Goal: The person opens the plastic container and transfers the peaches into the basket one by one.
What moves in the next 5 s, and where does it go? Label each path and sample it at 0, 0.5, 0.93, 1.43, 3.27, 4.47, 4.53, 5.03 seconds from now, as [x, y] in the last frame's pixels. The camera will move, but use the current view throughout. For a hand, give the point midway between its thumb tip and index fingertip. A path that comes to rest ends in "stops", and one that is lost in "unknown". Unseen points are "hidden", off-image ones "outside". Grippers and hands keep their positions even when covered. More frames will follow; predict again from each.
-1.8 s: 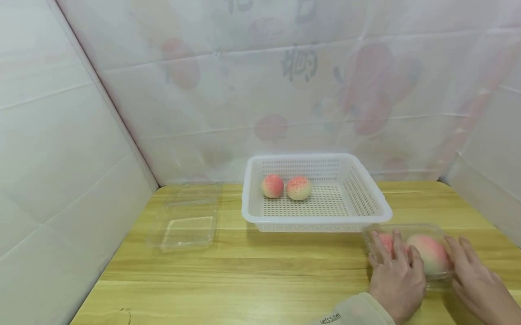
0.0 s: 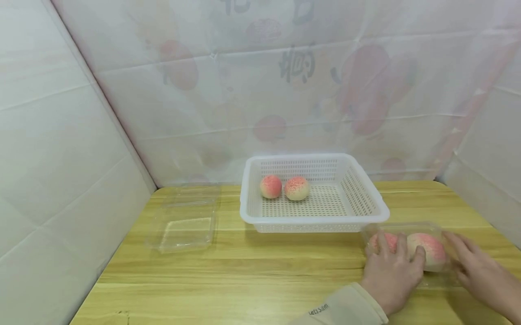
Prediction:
clear plastic clamshell container: [414, 253] [421, 255] [422, 254] [424, 256] stops
left hand: [427, 263] [419, 248] [425, 243] [403, 272] [388, 282] [392, 287] stops
right hand: [460, 241] [458, 228] [458, 220] [456, 218] [450, 249] [431, 264] [432, 264] [436, 262]

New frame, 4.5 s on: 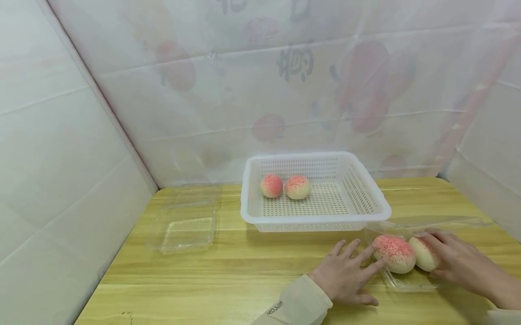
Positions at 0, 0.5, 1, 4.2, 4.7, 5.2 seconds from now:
right hand: [435, 262] [439, 259] [445, 258] unknown

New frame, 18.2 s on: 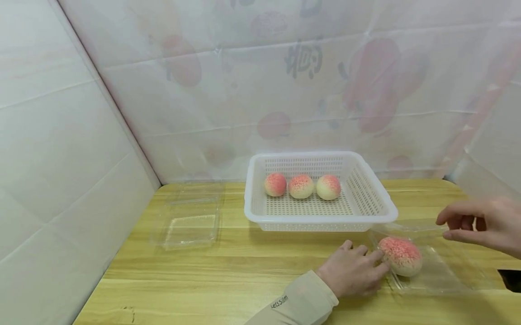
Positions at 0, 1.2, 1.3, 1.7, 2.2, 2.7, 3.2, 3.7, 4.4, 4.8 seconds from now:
red-speckled peach: [401, 256] [401, 256] [401, 256] [399, 255] [396, 255] [397, 255] [408, 258] [424, 263] [427, 272] [426, 277]
right hand: [451, 233] [425, 265] [422, 263] [408, 256] [399, 256] [401, 255] [412, 256] [422, 262] [424, 270] [423, 274]

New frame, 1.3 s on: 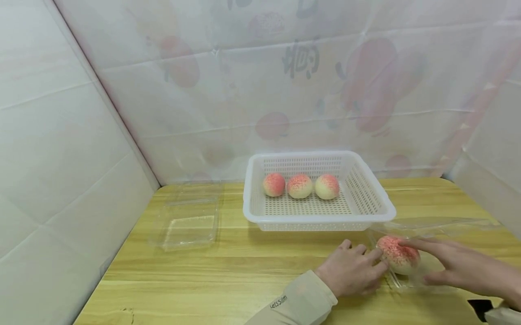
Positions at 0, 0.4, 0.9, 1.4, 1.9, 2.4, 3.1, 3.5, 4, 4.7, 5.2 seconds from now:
red-speckled peach: [398, 255] [397, 254] [395, 254] [396, 253] [406, 257] [423, 261] [425, 270] [424, 275] [418, 264] [403, 229] [390, 203]
right hand: [420, 261] [406, 255] [398, 254] [400, 253] [410, 255] [420, 260] [422, 268] [422, 272] [416, 262] [404, 227] [391, 203]

